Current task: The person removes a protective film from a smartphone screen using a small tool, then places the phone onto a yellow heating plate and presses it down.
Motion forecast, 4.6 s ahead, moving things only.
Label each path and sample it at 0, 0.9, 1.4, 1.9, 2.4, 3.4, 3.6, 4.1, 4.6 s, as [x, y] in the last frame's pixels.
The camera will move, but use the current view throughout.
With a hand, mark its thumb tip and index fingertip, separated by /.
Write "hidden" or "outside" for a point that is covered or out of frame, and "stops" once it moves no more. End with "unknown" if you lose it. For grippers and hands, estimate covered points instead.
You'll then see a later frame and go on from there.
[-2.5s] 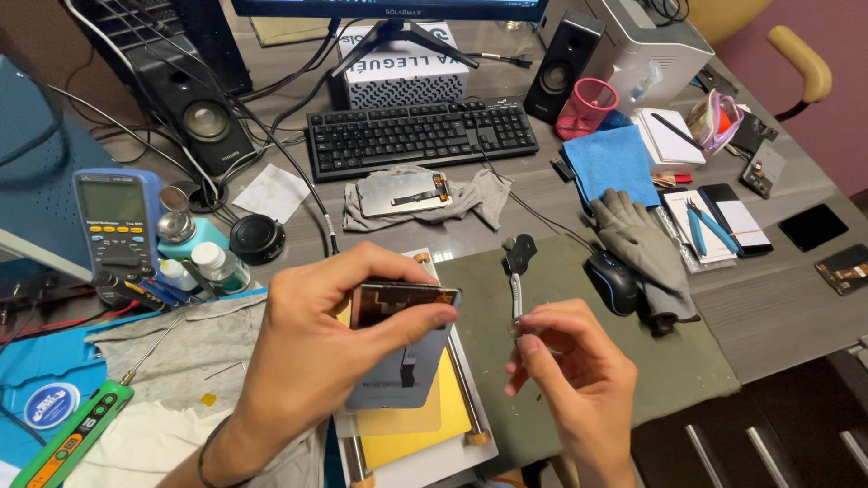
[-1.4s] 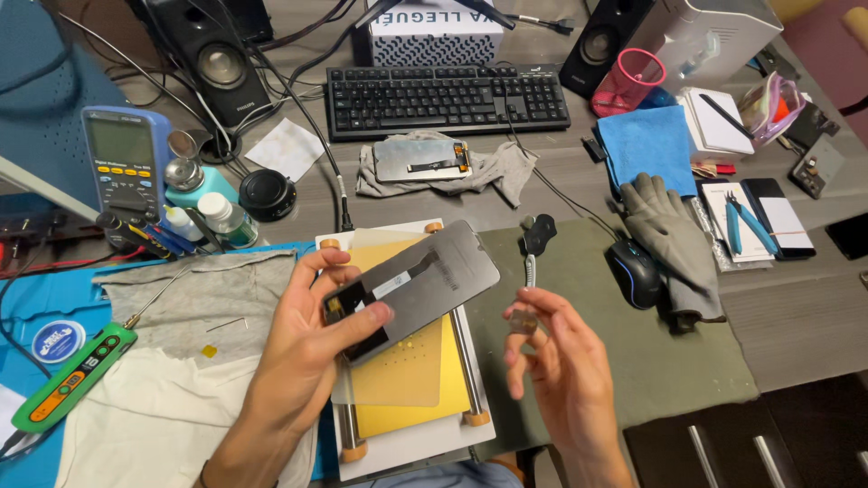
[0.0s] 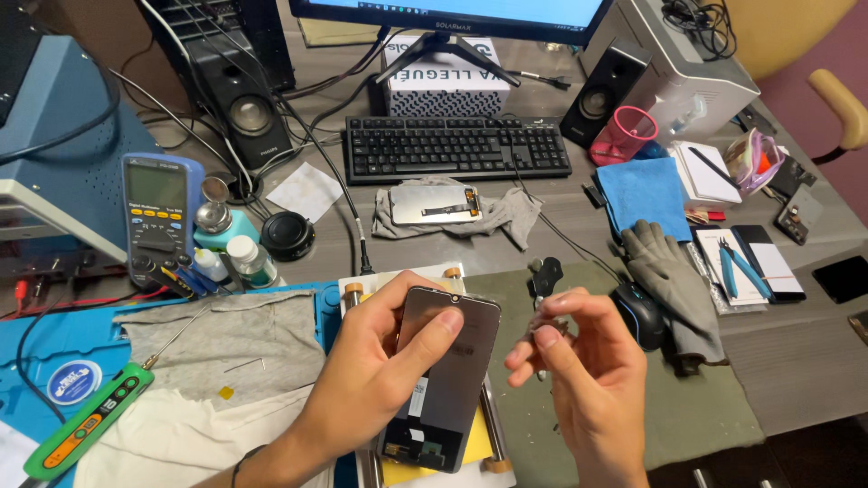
smartphone display panel with notch: [441, 378] [442, 390] [446, 400] [448, 401] [449, 404] [448, 403] [448, 404] [448, 405] [439, 388]
small metal razor blade: [547, 328] [532, 350] [524, 355] [528, 367] [524, 373] [510, 378] [508, 381] [510, 388] [525, 341]
left hand: [455, 318]/[450, 328] [484, 344]/[496, 337] [485, 356]/[492, 353] [488, 357]/[496, 353] [490, 363]/[495, 364] [486, 363]/[491, 367] [487, 365]/[495, 369] [487, 374]/[493, 368] [482, 375]/[488, 359]
right hand: [544, 334]/[546, 315] [536, 351]/[556, 353] [526, 353]/[543, 362] [532, 359]/[546, 371] [535, 367]/[545, 382] [506, 389]/[526, 388] [505, 390]/[527, 390] [525, 405]/[531, 398] [526, 358]/[553, 323]

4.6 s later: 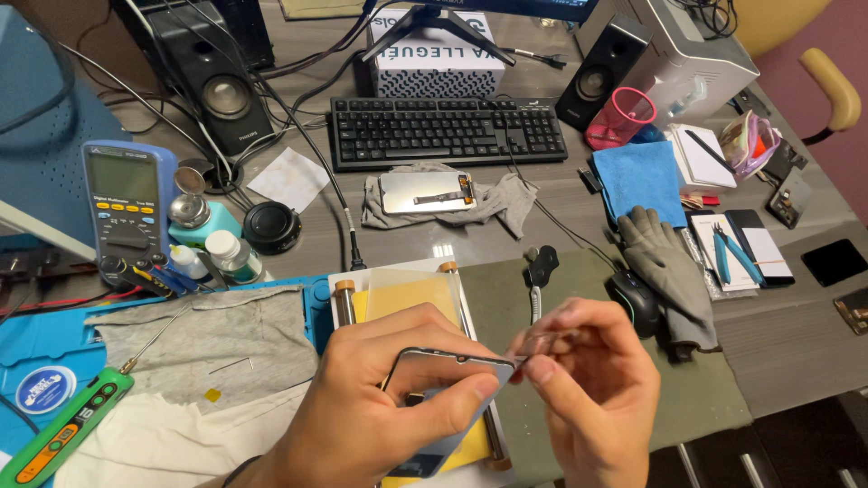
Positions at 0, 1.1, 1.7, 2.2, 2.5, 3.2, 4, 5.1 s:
smartphone display panel with notch: [442, 404] [446, 384] [447, 385] [451, 387] [451, 386] [444, 377] [440, 369] [453, 379]
small metal razor blade: [530, 347] [519, 354] [514, 355] [518, 355] [519, 354] [490, 330] [497, 339] [508, 330]
left hand: [488, 389]/[493, 371] [491, 385]/[492, 360] [490, 382]/[492, 356] [494, 371]/[499, 355] [494, 372]/[495, 355] [482, 368]/[488, 342] [470, 337]/[471, 328] [492, 359]/[492, 348]
right hand: [531, 366]/[559, 328] [531, 347]/[534, 340] [523, 340]/[527, 339] [525, 341]/[528, 339] [526, 341]/[531, 342] [519, 348]/[494, 327] [505, 347]/[506, 348] [528, 328]/[533, 315]

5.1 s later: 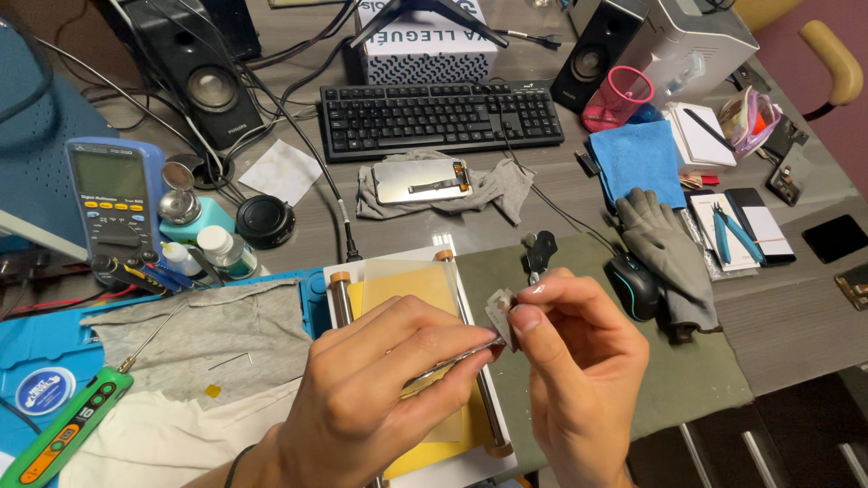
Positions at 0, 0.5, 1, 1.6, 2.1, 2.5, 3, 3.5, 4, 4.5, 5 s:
small metal razor blade: [502, 317] [502, 318] [504, 319] [501, 319] [500, 323] [498, 327] [497, 331] [493, 329] [487, 333] stops
left hand: [484, 347]/[484, 337] [481, 349]/[482, 335] [483, 356]/[479, 337] [479, 353]/[472, 338] [477, 352]/[473, 337] [478, 353]/[474, 341] [477, 351]/[468, 342] [474, 351]/[466, 339] [470, 344]/[462, 340] [471, 346]/[463, 342] [466, 340]/[463, 339]
right hand: [521, 314]/[527, 301] [520, 315]/[525, 307] [525, 316]/[531, 307] [520, 316]/[527, 307] [520, 323]/[527, 311] [516, 327]/[526, 316] [513, 333]/[523, 325] [511, 333]/[518, 318] [505, 335]/[512, 323] [503, 336]/[510, 327] [500, 341]/[506, 333]

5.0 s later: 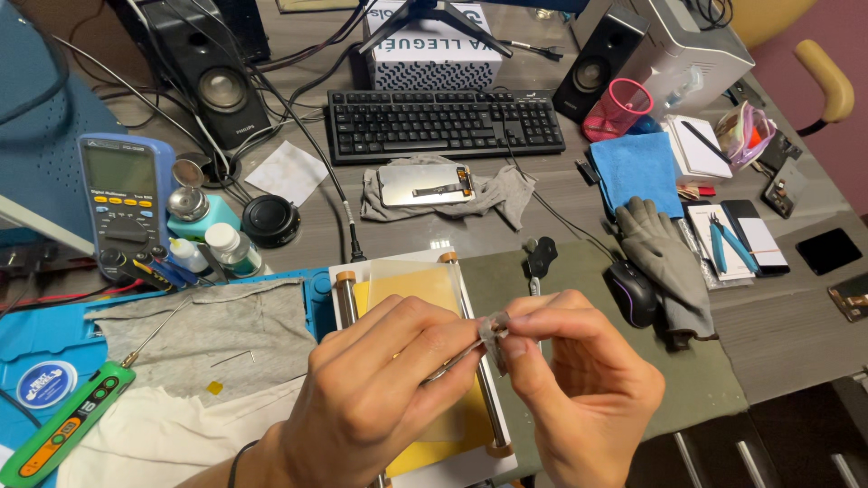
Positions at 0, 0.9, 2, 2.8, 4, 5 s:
left hand: [478, 337]/[475, 336] [472, 339]/[482, 311] [472, 320]/[472, 307] [461, 319]/[471, 295] [437, 365]/[437, 361] [481, 376]/[477, 359]
right hand: [509, 339]/[515, 331] [497, 343]/[505, 333] [495, 335]/[497, 324] [498, 339]/[501, 328] [440, 358]/[446, 332] [514, 330]/[504, 327]

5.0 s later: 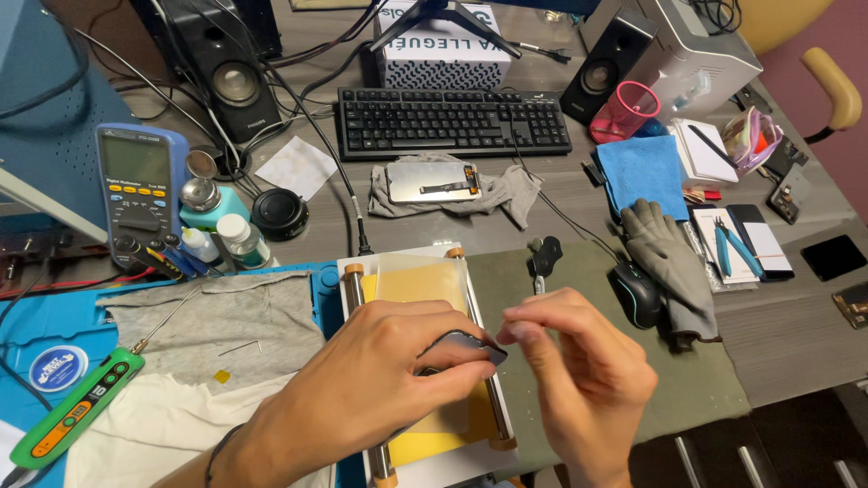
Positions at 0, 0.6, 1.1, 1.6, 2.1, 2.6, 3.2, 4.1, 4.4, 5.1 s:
smartphone display panel with notch: [454, 355] [328, 279] [306, 430] outside outside outside stops
translucent perforated silicone mat: [423, 343] [420, 343] [417, 346] [425, 354] [424, 357] stops
left hand: [485, 367]/[481, 351] [353, 189]/[333, 170] [349, 351]/[344, 331] [360, 431]/[376, 391] [358, 428]/[373, 391] [360, 429]/[373, 396] stops
right hand: [520, 323]/[510, 319] [447, 438]/[445, 383] [470, 433]/[461, 413] [459, 358]/[465, 295] [453, 368]/[448, 309] stops

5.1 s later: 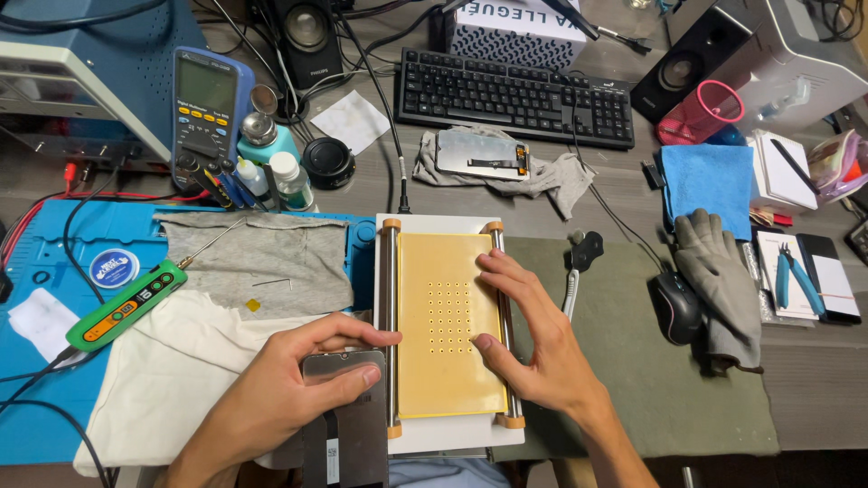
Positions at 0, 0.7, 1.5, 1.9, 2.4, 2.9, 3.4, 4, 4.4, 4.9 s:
smartphone display panel with notch: [345, 431] [403, 371] [459, 308] [466, 299] [481, 326] [465, 325] [454, 321] stops
left hand: [375, 370]/[387, 347] [426, 303]/[422, 287] [475, 249]/[469, 230] [437, 260]/[445, 245] [435, 342]/[430, 311] [424, 374]/[419, 351] [420, 374]/[408, 348] [407, 361]/[411, 326] [405, 361]/[414, 327] [490, 368]/[496, 364]
right hand: [479, 334]/[479, 279] [507, 346]/[494, 317] [505, 356]/[507, 330] [546, 322]/[552, 300] [574, 313]/[559, 252] [524, 283]/[515, 231] [490, 272]/[503, 214] [491, 329]/[491, 293] [491, 331]/[493, 294] [502, 362]/[506, 339]

